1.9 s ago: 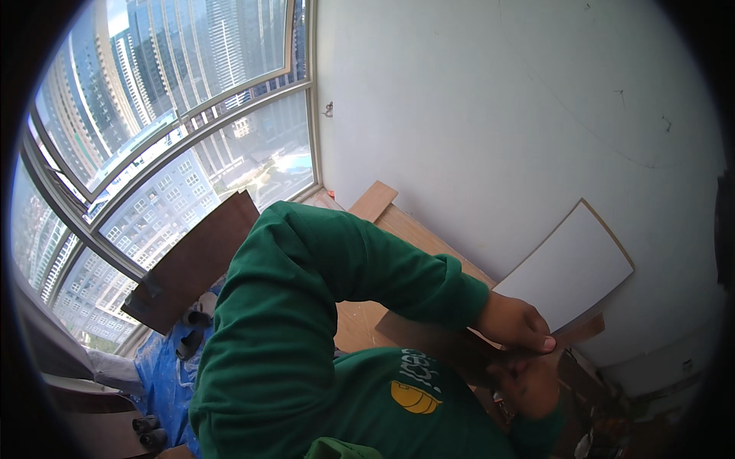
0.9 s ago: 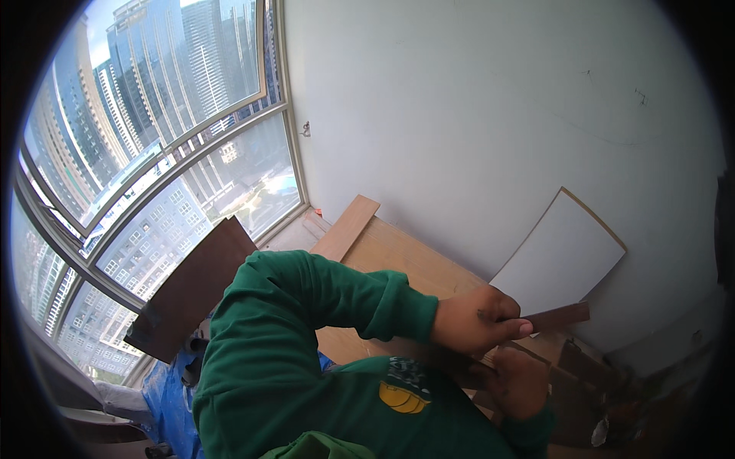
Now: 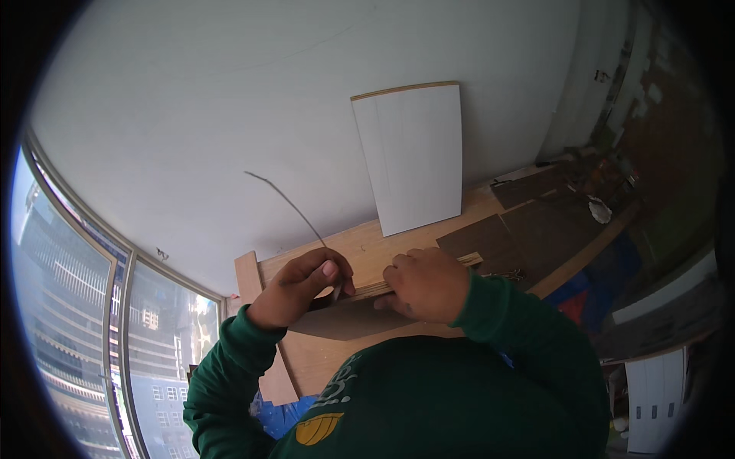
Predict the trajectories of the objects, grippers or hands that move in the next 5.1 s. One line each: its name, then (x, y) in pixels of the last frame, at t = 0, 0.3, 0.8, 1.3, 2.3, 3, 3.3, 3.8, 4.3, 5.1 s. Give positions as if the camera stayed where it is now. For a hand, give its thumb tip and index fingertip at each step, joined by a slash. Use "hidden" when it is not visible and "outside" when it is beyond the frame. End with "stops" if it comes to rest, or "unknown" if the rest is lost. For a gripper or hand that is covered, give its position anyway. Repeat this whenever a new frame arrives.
dark wood-grain panel: (365, 318) (349, 327) (348, 326) (350, 327) (351, 315) (354, 313) (357, 311) (352, 312) (354, 317) (365, 312)
thin brown edging strip: (308, 224) (282, 236) (275, 246) (240, 233) (250, 238) (193, 242) (246, 218) (219, 249) (229, 205) (228, 309)
left hand: (337, 266)/(350, 277) (311, 269)/(319, 282) (299, 267)/(315, 283) (233, 259)/(259, 283) (274, 271)/(289, 285) (207, 258)/(233, 279) (262, 259)/(284, 263) (254, 268)/(271, 277) (228, 246)/(237, 267) (243, 329)/(246, 325)
right hand: (381, 307)/(400, 286) (351, 319)/(365, 301) (350, 320)/(367, 302) (353, 319)/(370, 302) (344, 313)/(357, 292) (346, 310)/(358, 291) (345, 310)/(360, 289) (343, 309)/(357, 286) (344, 311)/(356, 290) (359, 305)/(381, 281)

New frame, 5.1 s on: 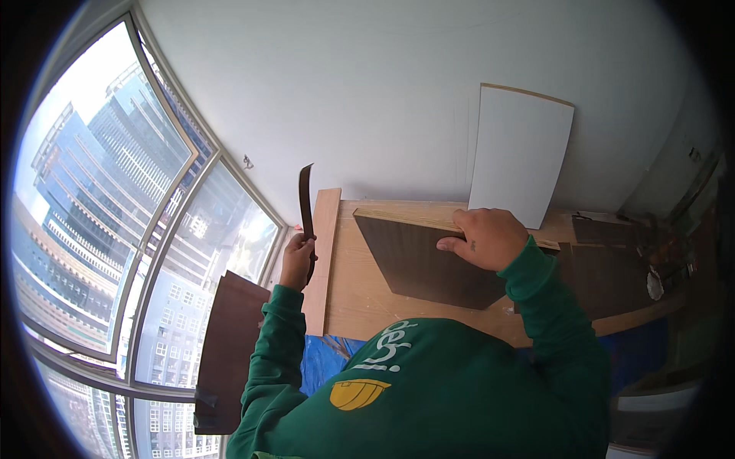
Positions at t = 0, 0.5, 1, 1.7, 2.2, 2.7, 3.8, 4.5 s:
dark wood-grain panel: (434, 266) (449, 242) (479, 187) (487, 165) (484, 163) (492, 163) stops
thin brown edging strip: (307, 218) (356, 280) (355, 285) (352, 306) (356, 308) (346, 312) (518, 325) (596, 338)
left hand: (312, 241)/(315, 239) (353, 305)/(351, 303) (350, 309)/(349, 307) (344, 330)/(342, 329) (347, 329)/(347, 329) (341, 331)/(342, 331) (500, 331)/(503, 329) (589, 341)/(586, 341)
right hand: (444, 243)/(468, 232) (481, 207)/(496, 195) (500, 149)/(506, 137) (500, 115)/(499, 102) (501, 105)/(497, 96) (494, 135)/(499, 120) (477, 446)/(473, 452) outside

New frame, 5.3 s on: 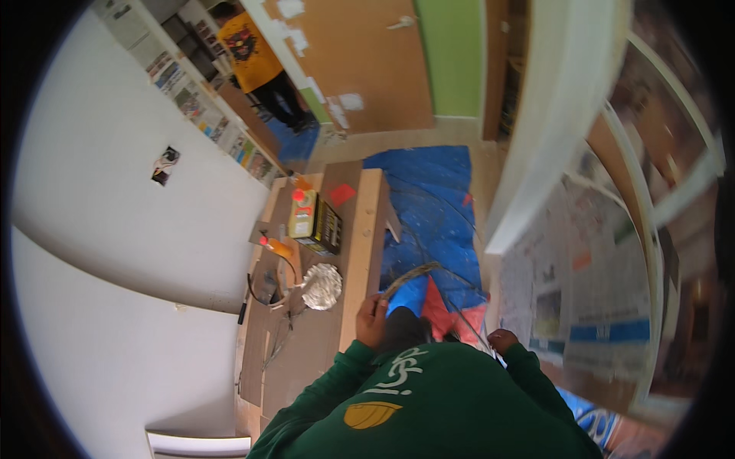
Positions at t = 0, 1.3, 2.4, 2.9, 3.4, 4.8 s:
thin brown edging strip: (400, 281) (357, 133) (330, 93) (331, 95) (334, 90) (334, 66)
left hand: (385, 301)/(383, 297) (367, 131)/(365, 140) (338, 93)/(336, 99) (342, 93)/(340, 99) (347, 88)/(346, 93) (344, 65)/(341, 70)
right hand: (488, 339)/(488, 342) (461, 148)/(462, 150) (446, 122)/(447, 123) (408, 107)/(408, 110) (412, 116)/(410, 119) (351, 65)/(350, 74)

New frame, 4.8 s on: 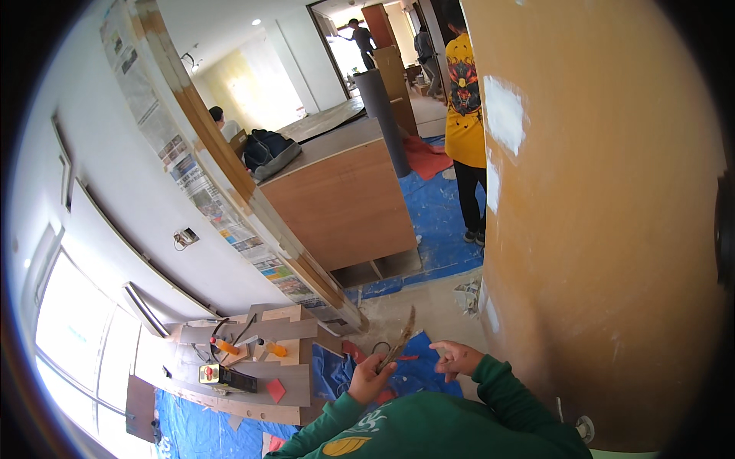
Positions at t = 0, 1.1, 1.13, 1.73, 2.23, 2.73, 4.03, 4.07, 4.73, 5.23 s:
thin brown edging strip: (401, 342) (451, 335) (451, 335) (460, 326) (469, 315) (471, 306) (434, 331) (438, 326) (411, 354) (394, 354)
left hand: (395, 365)/(390, 362) (428, 371)/(428, 369) (428, 371)/(429, 368) (425, 371)/(424, 375) (423, 371)/(427, 376) (421, 363)/(426, 370) (418, 364)/(423, 372) (417, 366)/(422, 373) (396, 389)/(401, 396) (365, 403)/(368, 401)
right hand: (437, 359)/(433, 357) (442, 345)/(435, 352) (442, 345)/(436, 352) (445, 343)/(442, 350) (451, 335)/(443, 332) (440, 339)/(433, 333) (435, 325)/(430, 316) (438, 320)/(435, 312) (417, 324)/(411, 316) (398, 331)/(390, 328)

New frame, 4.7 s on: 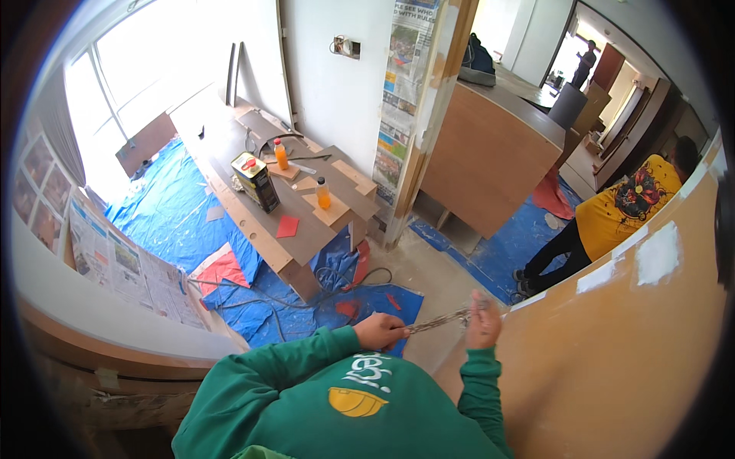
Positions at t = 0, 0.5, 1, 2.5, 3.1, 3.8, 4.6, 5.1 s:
thin brown edging strip: (446, 320) (452, 311) (321, 316) (209, 238) (162, 224) (189, 208) (203, 191) (190, 191)
left hand: (408, 334)/(401, 341) (373, 320)/(372, 319) (267, 296)/(283, 301) (164, 217)/(166, 215) (120, 204)/(124, 202) (133, 230)/(135, 235) (124, 232)/(125, 236) (119, 204)/(119, 208)
right hand: (473, 304)/(476, 294) (469, 298)/(461, 288) (279, 313)/(280, 311) (206, 220)/(218, 227) (159, 201)/(167, 207) (183, 185)/(184, 189) (186, 179)/(188, 181) (178, 176)/(180, 177)

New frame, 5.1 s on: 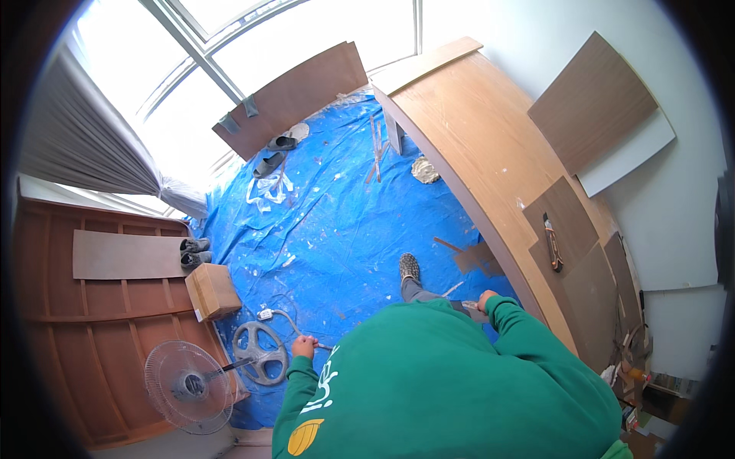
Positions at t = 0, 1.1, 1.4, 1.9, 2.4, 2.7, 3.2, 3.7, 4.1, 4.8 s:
thin brown edging strip: (471, 304) (448, 267) (435, 259) (411, 205) (398, 234) (382, 174) (380, 144) stops
left hand: (311, 334)/(314, 339) (281, 210)/(280, 217) (281, 202)/(279, 207) (262, 209)/(258, 213) (271, 215)/(269, 220) (268, 202)/(264, 206) (280, 196)/(278, 200) (284, 187)/(284, 190) (289, 198)/(285, 203) (356, 155)/(348, 169)
right hand: (476, 306)/(481, 308) (439, 242)/(438, 249) (422, 231)/(423, 237) (395, 179)/(395, 184) (387, 200)/(387, 202) (369, 152)/(377, 158) (412, 251)/(423, 258) (415, 242)/(417, 250) (434, 232)/(438, 245) (556, 133)/(560, 135)

